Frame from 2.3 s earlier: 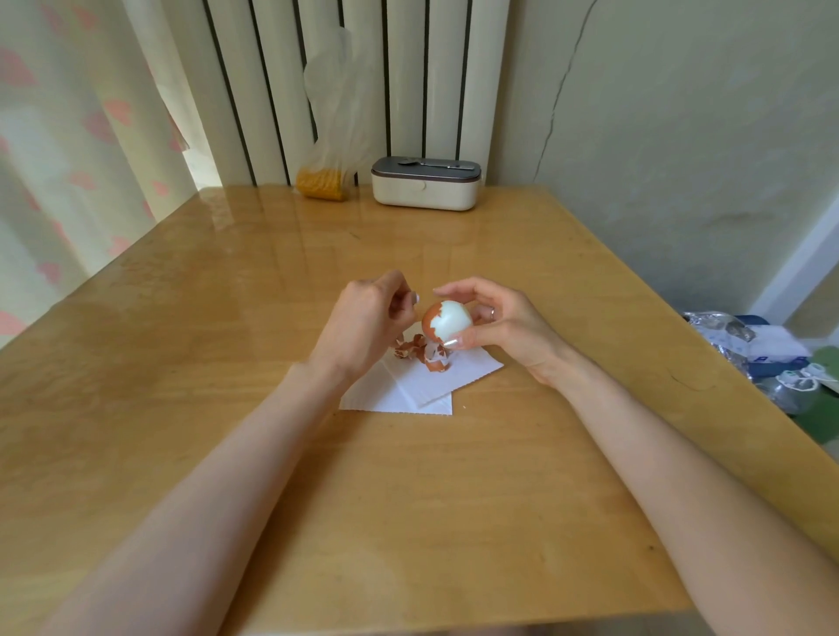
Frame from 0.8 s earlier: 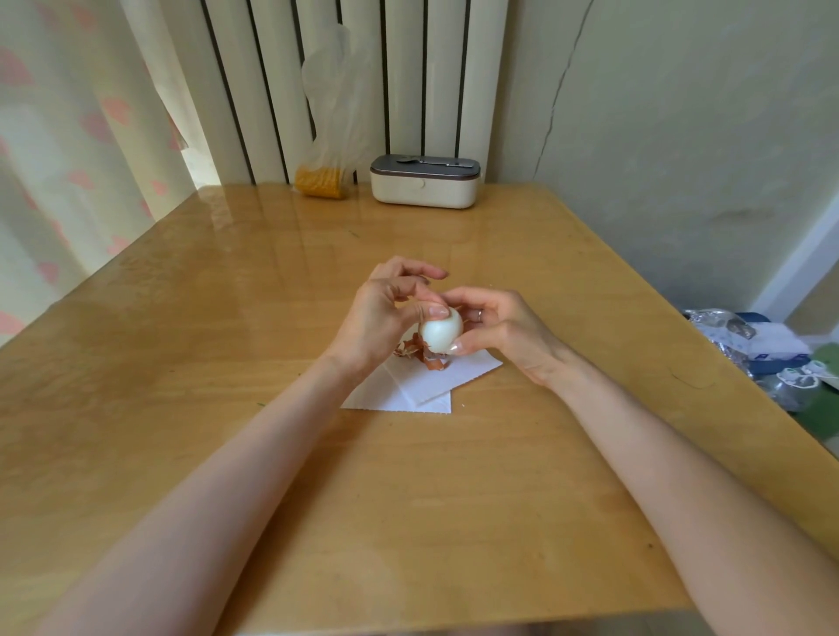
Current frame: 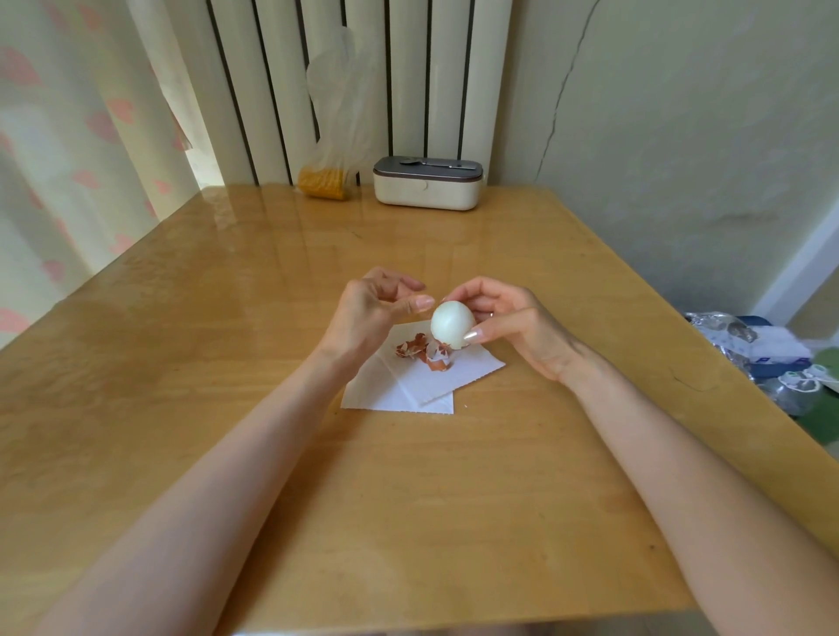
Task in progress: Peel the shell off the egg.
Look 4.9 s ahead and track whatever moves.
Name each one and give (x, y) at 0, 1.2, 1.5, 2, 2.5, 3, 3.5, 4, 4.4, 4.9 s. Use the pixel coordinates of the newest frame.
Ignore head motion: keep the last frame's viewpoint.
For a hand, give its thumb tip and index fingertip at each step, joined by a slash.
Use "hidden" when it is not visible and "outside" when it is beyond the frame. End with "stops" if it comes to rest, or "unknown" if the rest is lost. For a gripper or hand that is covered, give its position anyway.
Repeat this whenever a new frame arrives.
boiled egg: (452, 324) (450, 316) (451, 312) (452, 312) (450, 318) (450, 315) (453, 311) (459, 303) (467, 293) (463, 297)
left hand: (433, 302)/(428, 312) (437, 302)/(428, 306) (453, 316)/(431, 303) (428, 288)/(430, 299) (432, 298)/(429, 304) (436, 301)/(430, 304) (434, 299)/(432, 306) (428, 299)/(426, 309) (423, 329)/(420, 336) (430, 320)/(419, 319)
right hand: (469, 340)/(448, 308) (458, 324)/(442, 305) (460, 319)/(444, 302) (458, 319)/(443, 299) (459, 320)/(439, 302) (457, 324)/(444, 298) (455, 334)/(451, 293) (464, 317)/(457, 284) (473, 300)/(463, 277) (468, 302)/(450, 275)

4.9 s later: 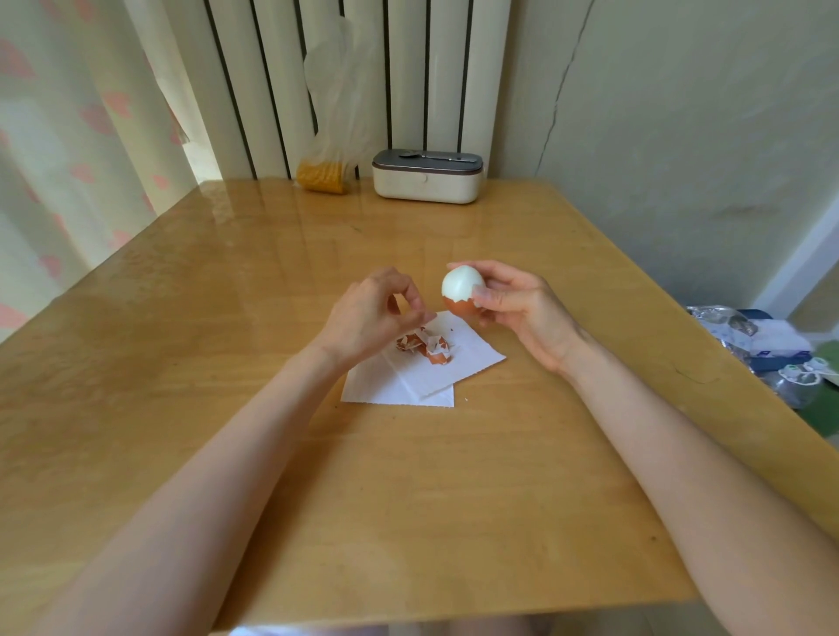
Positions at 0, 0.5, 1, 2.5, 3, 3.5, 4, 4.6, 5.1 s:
boiled egg: (463, 290) (451, 292) (451, 305) (466, 294) (464, 295) (461, 292) (457, 292) (452, 289) (475, 280)
left hand: (430, 313)/(419, 312) (447, 282)/(437, 285) (431, 283)/(423, 299) (402, 293)/(398, 310) (433, 330)/(417, 326) (420, 306)/(430, 306) (444, 279)/(455, 267) (418, 263)/(430, 279) (448, 327)/(436, 306)
right hand: (468, 294)/(450, 268) (452, 313)/(448, 271) (435, 321)/(448, 294) (456, 318)/(460, 270) (453, 321)/(460, 277) (447, 320)/(456, 275) (442, 310)/(456, 275) (449, 303)/(458, 272) (484, 262)/(465, 276)

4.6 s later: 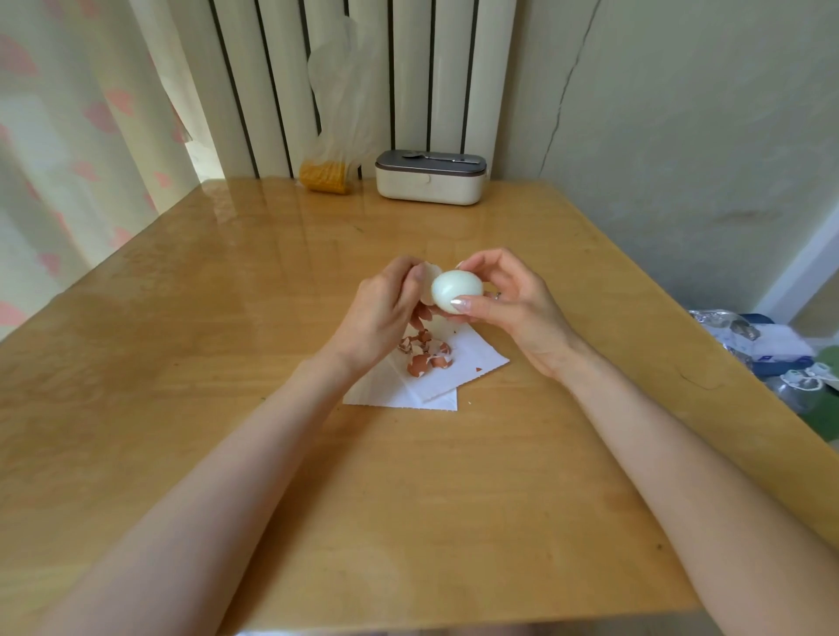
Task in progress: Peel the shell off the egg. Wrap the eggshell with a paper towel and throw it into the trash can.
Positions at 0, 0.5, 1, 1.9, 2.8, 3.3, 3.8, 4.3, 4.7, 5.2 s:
boiled egg: (456, 291) (479, 282) (473, 287) (457, 295) (432, 289) (408, 291) (393, 285) (405, 302) (389, 297) (377, 283)
white paper towel: (447, 361) (447, 361) (447, 361) (447, 361) (447, 361) (438, 356) (424, 345) (424, 345) (414, 346) (414, 343)
white paper towel: (389, 386) (389, 386) (389, 386) (389, 386) (389, 386) (389, 386) (389, 386) (389, 386) (401, 379) (404, 376)
brown eggshell pieces: (426, 353) (426, 353) (426, 353) (426, 353) (426, 353) (426, 353) (429, 342) (410, 342) (397, 342) (399, 325)
left hand: (422, 265)/(434, 281) (451, 330)/(439, 308) (446, 323)/(443, 314) (467, 327)/(448, 266) (460, 318)/(436, 271) (438, 313)/(416, 279) (414, 283)/(400, 290) (425, 285)/(428, 314) (411, 274)/(413, 310) (389, 255)/(393, 288)
right hand: (453, 306)/(463, 274) (489, 265)/(469, 279) (483, 268)/(464, 276) (464, 322)/(462, 264) (455, 303)/(446, 266) (478, 379)/(474, 347) (471, 358)/(470, 348) (446, 325)/(450, 324) (421, 361)/(420, 335) (419, 357)/(417, 343)

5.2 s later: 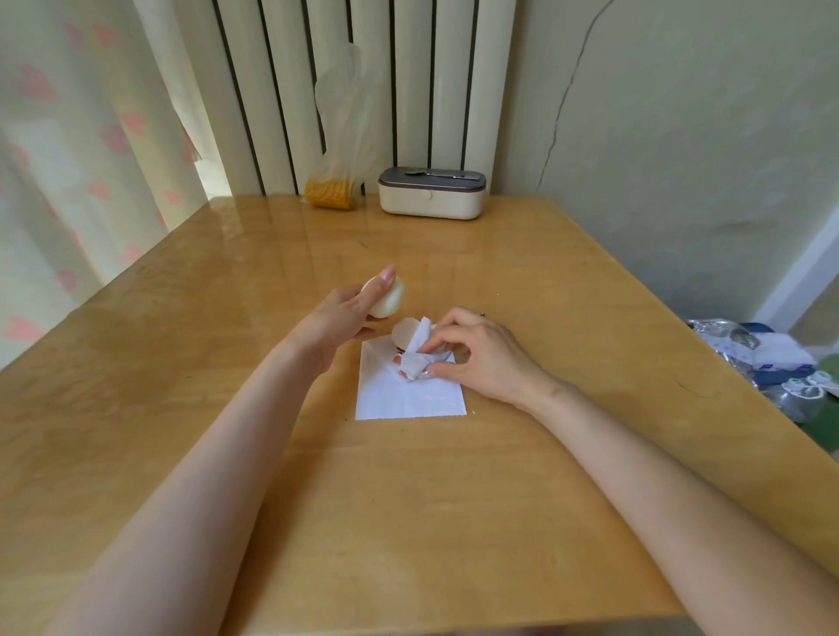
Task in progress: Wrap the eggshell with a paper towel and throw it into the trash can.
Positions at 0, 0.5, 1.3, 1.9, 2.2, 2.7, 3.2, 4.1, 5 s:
boiled egg: (383, 296) (382, 301) (386, 310) (379, 304) (387, 298) (401, 287) (384, 281) (409, 298) (409, 292)
white paper towel: (419, 354) (423, 340) (429, 335) (439, 342) hidden hidden hidden hidden hidden
white paper towel: (409, 387) (423, 384) (422, 383) (429, 385) (450, 376) (469, 344) (423, 321) (442, 340) (437, 344)
brown eggshell pieces: (405, 337) (410, 344) (417, 335) (422, 328) (438, 314) (464, 288) (459, 322) hidden hidden
left hand: (395, 270)/(398, 301) (394, 275)/(403, 310) (404, 300)/(402, 311) (397, 311)/(392, 302) (392, 305)/(402, 300) (398, 272)/(425, 296) (380, 271)/(405, 287) (409, 287)/(426, 302) (413, 285)/(430, 298)
right hand: (424, 368)/(421, 355) (430, 341)/(446, 328) (416, 354)/(417, 321) (431, 351)/(432, 348) (444, 337)/(442, 333) (460, 311)/(459, 302) (481, 327)/(468, 322) (457, 335)/(450, 319) (451, 334)/(448, 309)

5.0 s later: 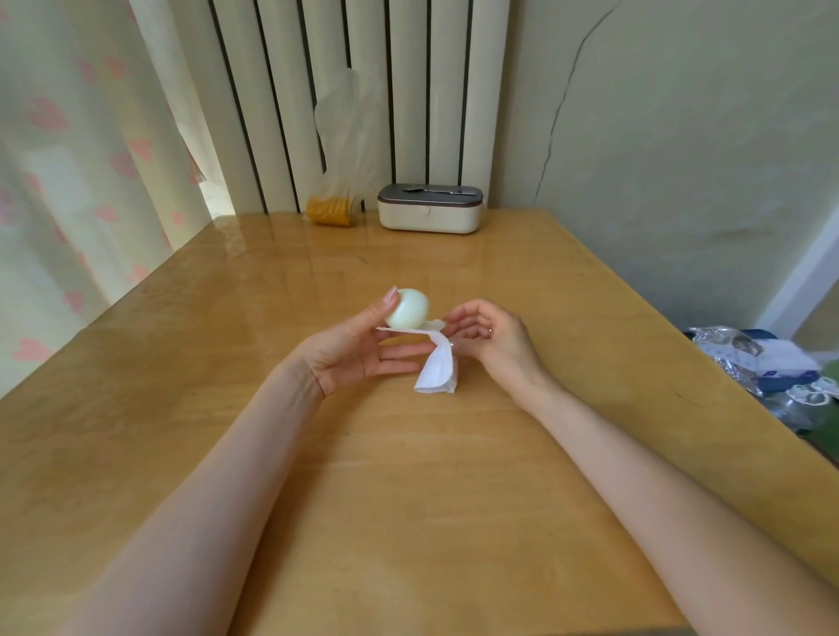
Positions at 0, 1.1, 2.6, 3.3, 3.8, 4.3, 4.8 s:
boiled egg: (406, 308) (390, 289) (413, 326) (407, 322) (404, 317) (405, 319) (405, 324)
white paper towel: (435, 358) (427, 332) (465, 363) (456, 361) stops
left hand: (409, 302)/(428, 313) (387, 280)/(413, 288) (418, 319)/(430, 333) (412, 313)/(421, 328) (406, 307)/(418, 322) (408, 311)/(418, 326) (412, 318)/(418, 330)
right hand: (449, 347)/(446, 324) (447, 341)/(458, 312) (504, 382)/(510, 363) (503, 396)/(504, 387) (506, 386)/(506, 387) (479, 351)/(477, 357) (463, 339)/(464, 335)

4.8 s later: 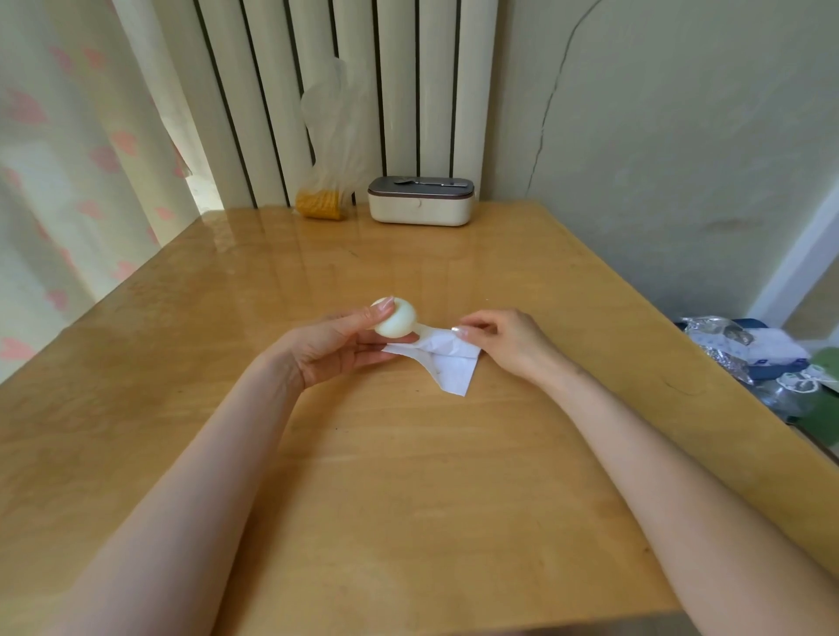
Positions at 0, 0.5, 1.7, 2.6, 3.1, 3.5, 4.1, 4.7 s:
boiled egg: (393, 317) (386, 326) (394, 322) (358, 291) (370, 290) (335, 279) (344, 283) (349, 281)
white paper towel: (442, 357) (429, 361) (422, 370) (418, 371) (389, 309) (345, 299) (362, 301) (371, 294)
left hand: (399, 311)/(408, 323) (395, 322)/(405, 337) (398, 321)/(416, 334) (364, 280)/(374, 292) (372, 276)/(395, 291) (333, 263)/(345, 281) (340, 265)/(358, 286) (336, 259)/(372, 287)
right hand: (453, 332)/(455, 328) (437, 367)/(438, 335) (420, 389)/(406, 340) (424, 367)/(407, 363) (402, 307)/(393, 295) (421, 326)/(394, 332) (411, 297)/(408, 296) (377, 261)/(370, 252)

